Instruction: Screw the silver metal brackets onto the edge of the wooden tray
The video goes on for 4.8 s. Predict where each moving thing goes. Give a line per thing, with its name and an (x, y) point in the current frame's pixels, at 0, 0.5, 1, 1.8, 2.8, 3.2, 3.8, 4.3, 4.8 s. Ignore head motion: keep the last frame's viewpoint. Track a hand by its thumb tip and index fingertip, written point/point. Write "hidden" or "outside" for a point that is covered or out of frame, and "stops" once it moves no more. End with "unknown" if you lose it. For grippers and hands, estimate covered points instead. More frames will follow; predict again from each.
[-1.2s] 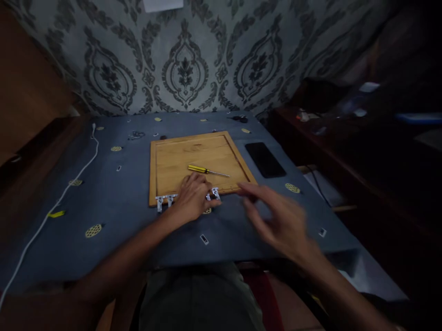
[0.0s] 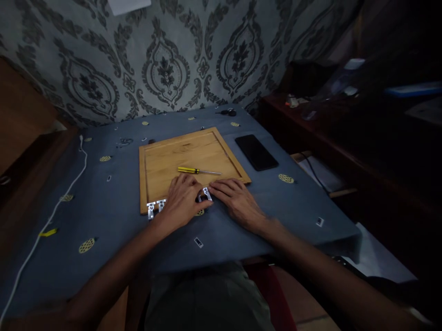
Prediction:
yellow and black screwdriver: (196, 171) (195, 170) (180, 154) (206, 169) (212, 166) (214, 164) (210, 167) (214, 165) (205, 164)
left hand: (210, 201)/(203, 191) (183, 171)/(187, 167) (176, 151)/(174, 150) (210, 159)/(209, 159) (212, 160)/(214, 163) (210, 163)/(219, 158) (211, 160)/(213, 160) (215, 164)/(216, 165) (204, 153)/(207, 155)

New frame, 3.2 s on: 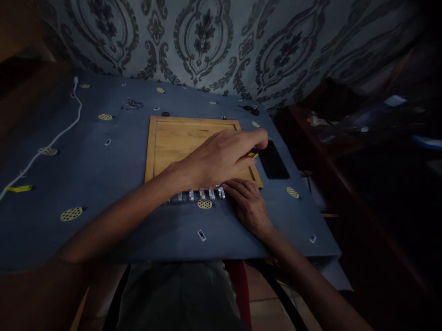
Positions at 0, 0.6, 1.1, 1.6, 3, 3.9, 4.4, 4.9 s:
yellow and black screwdriver: (247, 160) (242, 162) (249, 161) (242, 157) (247, 159) (253, 163) (256, 161) (251, 158)
left hand: (250, 158)/(263, 156) (254, 155)/(257, 155) (258, 161)/(256, 163) (256, 145)/(255, 148) (248, 159)/(249, 162) (261, 165)/(259, 165) (262, 160)/(257, 165) (258, 160)/(246, 162)

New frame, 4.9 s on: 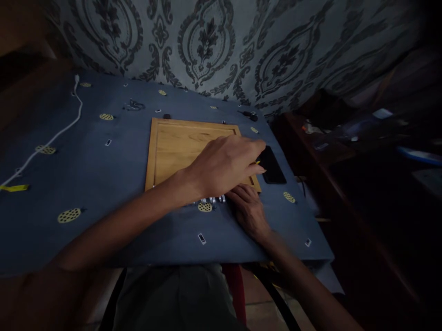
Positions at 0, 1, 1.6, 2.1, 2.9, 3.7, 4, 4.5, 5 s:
yellow and black screwdriver: (253, 164) (255, 166) (255, 170) (249, 168) (239, 166) (250, 167) (251, 169) (252, 172) (256, 172)
left hand: (260, 165)/(248, 167) (260, 167)/(249, 168) (262, 172)/(250, 169) (262, 170)/(250, 175) (254, 155)/(247, 157) (250, 157)/(253, 148) (251, 160)/(254, 150) (250, 163)/(259, 156) (252, 164)/(264, 157)

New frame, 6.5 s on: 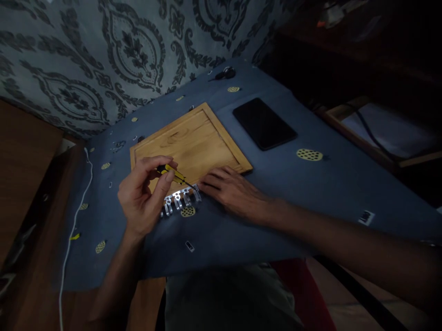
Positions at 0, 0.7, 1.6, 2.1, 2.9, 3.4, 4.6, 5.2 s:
left hand: (172, 171)/(172, 160) (167, 170)/(163, 159) (174, 174)/(175, 164) (178, 169)/(167, 160) (176, 173)/(174, 165) (161, 169)/(164, 159) (168, 175)/(173, 162) (173, 175)/(174, 162)

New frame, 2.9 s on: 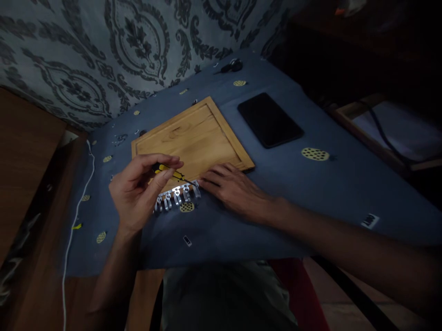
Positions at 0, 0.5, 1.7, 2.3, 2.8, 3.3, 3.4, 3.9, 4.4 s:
yellow and black screwdriver: (175, 174) (169, 173) (173, 175) (175, 173) (179, 174) hidden hidden hidden (184, 176)
left hand: (175, 168)/(173, 159) (160, 163)/(164, 153) (167, 169)/(173, 156) (172, 170)/(174, 157) (171, 155)/(175, 170) (186, 146)/(178, 181) (189, 146)/(177, 183) (195, 151)/(179, 187) (169, 141)/(162, 183)

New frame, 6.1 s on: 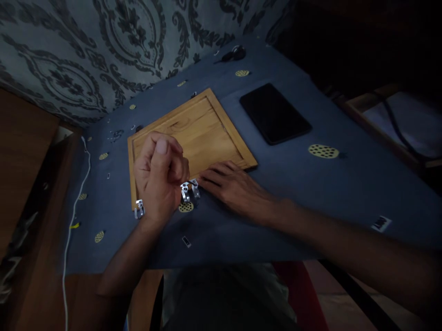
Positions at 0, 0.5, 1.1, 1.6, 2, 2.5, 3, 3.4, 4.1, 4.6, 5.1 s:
left hand: (176, 126)/(176, 154) (154, 129)/(158, 156) (171, 137)/(170, 159) (173, 149)/(179, 165) (177, 143)/(172, 152) (189, 135)/(185, 149) (184, 130)/(186, 154) (182, 127)/(183, 150) (190, 132)/(191, 155) (174, 139)/(175, 150) (203, 137)/(199, 148)

